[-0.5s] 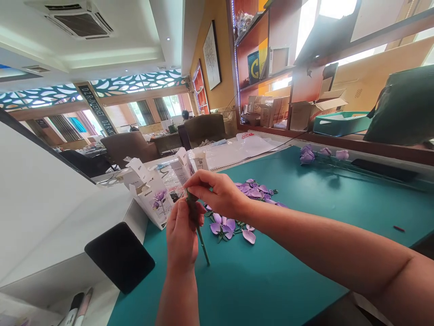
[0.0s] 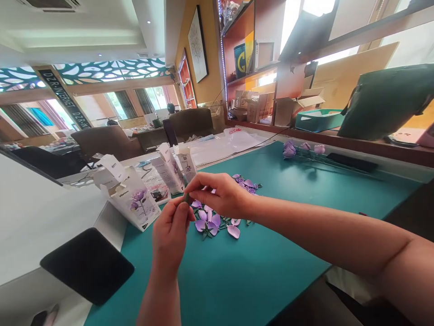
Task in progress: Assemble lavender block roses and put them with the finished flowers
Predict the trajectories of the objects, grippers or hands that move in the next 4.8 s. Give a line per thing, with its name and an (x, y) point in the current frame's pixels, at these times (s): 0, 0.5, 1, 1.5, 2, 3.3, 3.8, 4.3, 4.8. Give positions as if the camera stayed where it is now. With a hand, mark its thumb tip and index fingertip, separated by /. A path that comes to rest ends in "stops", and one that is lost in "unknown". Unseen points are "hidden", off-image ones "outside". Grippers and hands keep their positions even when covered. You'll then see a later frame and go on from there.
long green block rose stem: (186, 201) (208, 207) (216, 218) (203, 244) (194, 248) (188, 251) (187, 250) (178, 251) (184, 248)
left hand: (186, 202)/(192, 201) (212, 208)/(213, 209) (223, 215)/(222, 219) (232, 238)/(236, 231) (232, 240)/(238, 230) (232, 235)/(236, 227) (230, 231)/(233, 224) (216, 214)/(221, 215) (221, 212)/(225, 218)
right hand: (192, 195)/(186, 195) (228, 187)/(224, 189) (249, 177)/(245, 178) (242, 199)/(235, 203) (239, 211)/(228, 213) (223, 198)/(219, 201) (219, 198)/(221, 201) (221, 196)/(219, 197) (223, 201)/(226, 202)

